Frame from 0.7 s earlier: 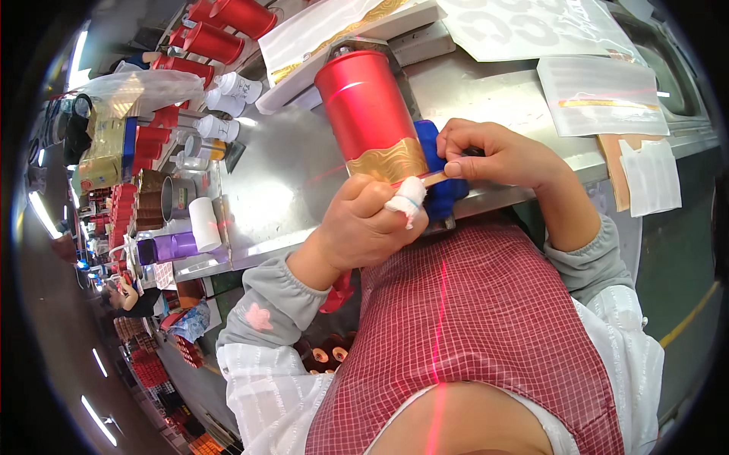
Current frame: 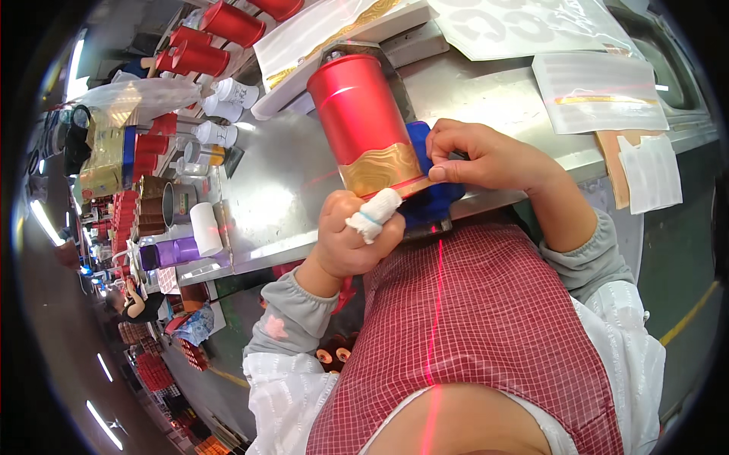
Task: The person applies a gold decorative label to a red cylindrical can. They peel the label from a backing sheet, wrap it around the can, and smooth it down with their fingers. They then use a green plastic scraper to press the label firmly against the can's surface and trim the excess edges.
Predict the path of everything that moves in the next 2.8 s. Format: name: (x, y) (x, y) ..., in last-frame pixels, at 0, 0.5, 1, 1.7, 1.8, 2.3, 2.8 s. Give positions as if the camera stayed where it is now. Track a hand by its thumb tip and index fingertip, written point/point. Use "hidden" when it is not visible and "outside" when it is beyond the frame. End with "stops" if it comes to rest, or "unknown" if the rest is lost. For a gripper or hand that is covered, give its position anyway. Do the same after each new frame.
thin gold label strip: (412, 188) (405, 191) (404, 191) (402, 193) (398, 196) (395, 196) (373, 200)
left hand: (388, 227)/(398, 223) (384, 226)/(390, 224) (388, 222)/(380, 209) (378, 190)/(341, 152) (367, 197)/(338, 152) (375, 197)/(340, 149) (399, 184)/(353, 137)
right hand: (433, 176)/(448, 172) (443, 199)/(451, 178) (422, 196)/(436, 171) (422, 196)/(436, 173) (430, 189)/(435, 165) (436, 189)/(426, 172) (433, 190)/(423, 173)

